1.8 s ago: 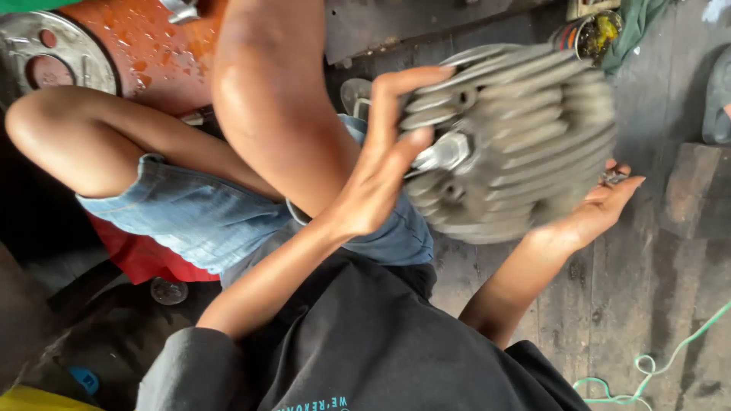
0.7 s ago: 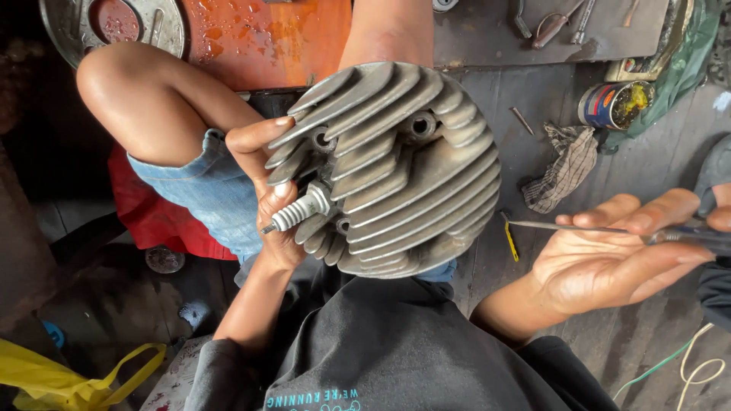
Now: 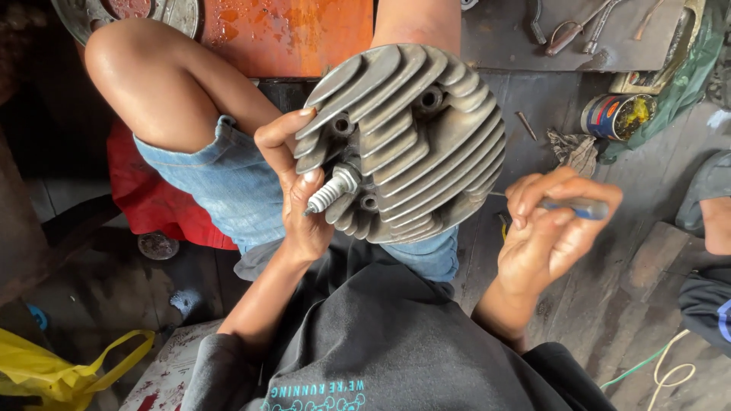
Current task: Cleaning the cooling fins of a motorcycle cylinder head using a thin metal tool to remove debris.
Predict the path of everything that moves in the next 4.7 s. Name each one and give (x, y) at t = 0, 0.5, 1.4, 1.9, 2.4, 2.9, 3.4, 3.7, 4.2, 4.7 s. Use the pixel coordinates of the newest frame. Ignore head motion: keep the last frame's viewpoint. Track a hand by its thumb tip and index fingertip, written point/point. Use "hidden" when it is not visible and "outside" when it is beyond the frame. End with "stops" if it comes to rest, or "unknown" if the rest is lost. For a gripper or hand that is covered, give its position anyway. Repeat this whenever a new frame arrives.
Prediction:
finned metal cylinder head with spark plug: (401, 143) (393, 132) (460, 212) (467, 239) (456, 197) (464, 177) (461, 171) (458, 165) (453, 156) (443, 149)
thin screwdriver with blue-grey handle: (546, 203) (605, 294) (576, 225) (563, 169) outside (682, 298) (656, 252) (634, 238) (616, 222) (583, 220)
left hand: (314, 173)/(306, 115) (318, 154)/(293, 110) (299, 238)/(390, 135) (457, 293)/(446, 209) (463, 223)/(424, 167) (465, 226)/(442, 131) (460, 233)/(437, 124) (458, 229)/(432, 126) (459, 225)/(426, 119) (454, 217)/(413, 113)
right hand: (563, 214)/(560, 193) (667, 380)/(646, 304) (568, 252)/(561, 208) (547, 228)/(582, 158) outside (709, 369)/(706, 269) (674, 289)/outside (668, 284)/outside (653, 269)/outside (612, 261)/(721, 226)

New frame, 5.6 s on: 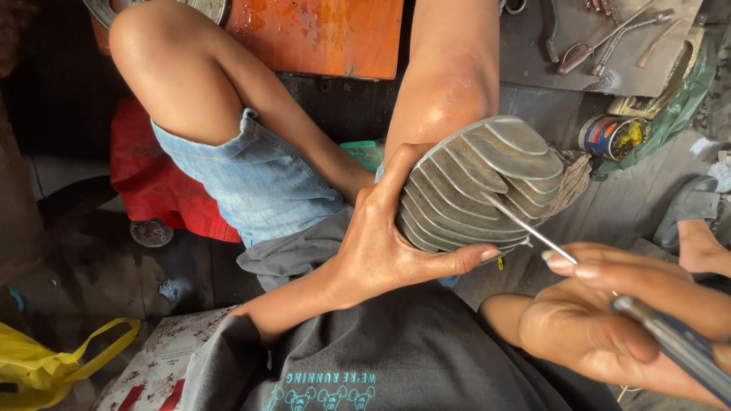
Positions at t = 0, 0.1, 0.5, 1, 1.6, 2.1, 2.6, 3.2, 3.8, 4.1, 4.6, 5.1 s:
thin screwdriver with blue-grey handle: (623, 301) (616, 288) (578, 260) (617, 299) (603, 262) (585, 242) (596, 269) (599, 272) (588, 260) (603, 283) (558, 259) (609, 295)
right hand: (553, 301)/(673, 280) (646, 337)/outside (578, 284)/(650, 262) (597, 335)/(639, 265) (644, 275)/(693, 244) (617, 261)/(665, 231) (650, 299)/(721, 278) (630, 289)/(716, 296) (615, 275)/(705, 284) (648, 307)/(729, 285) (581, 268)/(648, 269) (625, 351)/(687, 319)

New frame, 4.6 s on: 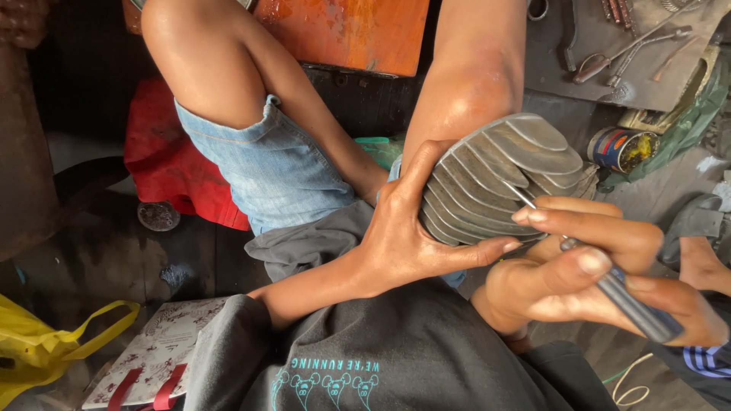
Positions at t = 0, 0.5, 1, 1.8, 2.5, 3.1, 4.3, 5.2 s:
thin screwdriver with blue-grey handle: (577, 250) (623, 286) (589, 262) (611, 244) (605, 245) (591, 236) (586, 245) (603, 222)
right hand: (597, 260)/(666, 258) (638, 338)/(698, 309) (632, 344)/(633, 242) (664, 317)/(702, 224) (636, 252)/(681, 240) (641, 256)/(667, 243) (601, 255)/(635, 245) (635, 226)/(650, 210)

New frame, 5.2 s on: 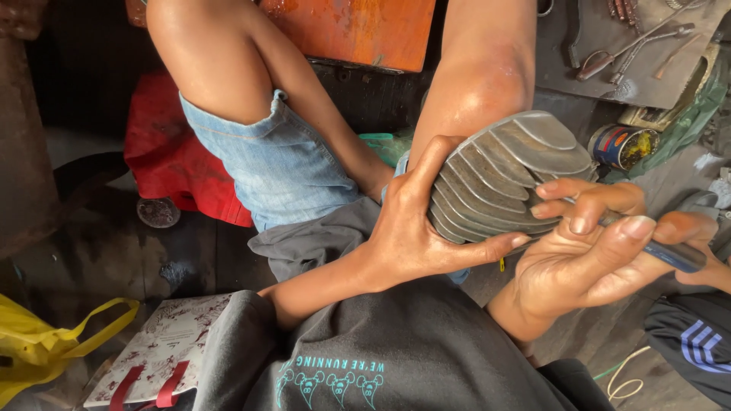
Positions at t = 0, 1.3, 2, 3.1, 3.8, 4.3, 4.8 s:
thin screwdriver with blue-grey handle: (611, 219) (624, 218) (604, 253) (623, 236) (614, 247) (602, 267) (617, 256)
left hand: (514, 240)/(484, 150) (516, 247)/(480, 155) (515, 253)/(465, 175) (523, 250)/(481, 164) (518, 252)/(480, 171) (514, 253)/(483, 170) (514, 258)/(477, 177)
right hand: (643, 223)/(659, 207) (658, 237)/(668, 211) (627, 294)/(672, 257) (610, 270)/(686, 280) (630, 291)/(691, 268) (607, 296)/(679, 311) (632, 282)/(708, 273)

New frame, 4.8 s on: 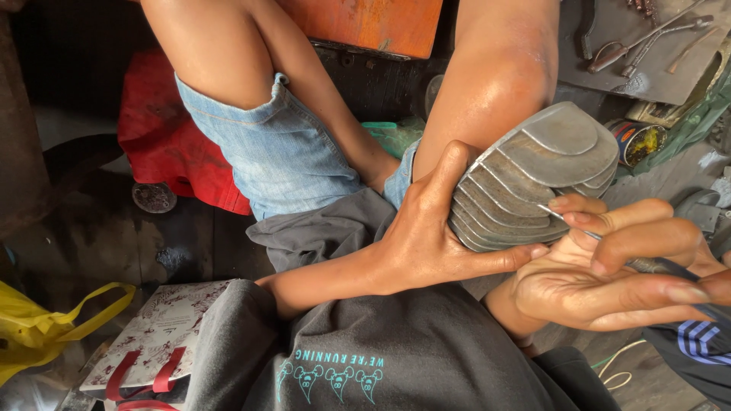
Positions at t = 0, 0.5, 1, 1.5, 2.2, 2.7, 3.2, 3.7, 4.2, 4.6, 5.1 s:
thin screwdriver with blue-grey handle: (634, 259) (627, 264) (636, 255) (644, 239) (618, 265) (608, 268) (629, 252) (627, 265) (647, 234) (651, 231) (652, 217)
left hand: (529, 260)/(494, 173) (532, 256)/(494, 173) (532, 258)/(498, 172) (536, 257)/(498, 176) (529, 259)/(508, 145) (526, 255)/(511, 144) (527, 257)/(512, 143) (526, 255)/(516, 151) (520, 252)/(510, 148) stops
right hand: (647, 286)/outside (646, 298)/(726, 297) (657, 297)/(729, 278) (691, 291)/outside (654, 288)/(690, 247) (630, 291)/(701, 285) (669, 273)/(712, 230) (664, 307)/(717, 256) (695, 259)/outside (706, 254)/(689, 205) (709, 237)/(699, 178)

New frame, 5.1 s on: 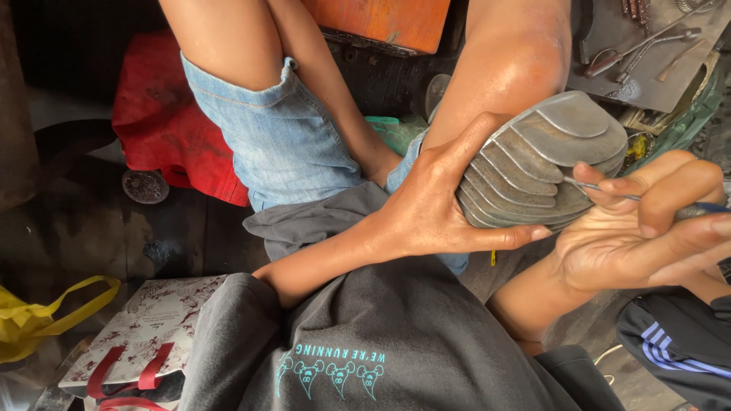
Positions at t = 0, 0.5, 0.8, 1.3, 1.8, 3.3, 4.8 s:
thin screwdriver with blue-grey handle: (668, 207) (654, 227) (665, 211) (662, 222) (676, 209) (681, 221) (683, 206)
left hand: (538, 237)/(531, 134) (535, 238)/(528, 132) (534, 239)/(526, 135) (537, 240)/(530, 139) (537, 237)/(532, 130) (542, 228)/(548, 142) (524, 225)/(543, 129)
right hand: (726, 226)/(716, 169) (697, 260)/outside outside/(680, 198) (716, 250)/(678, 199) outside/(678, 198) (726, 259)/outside outside

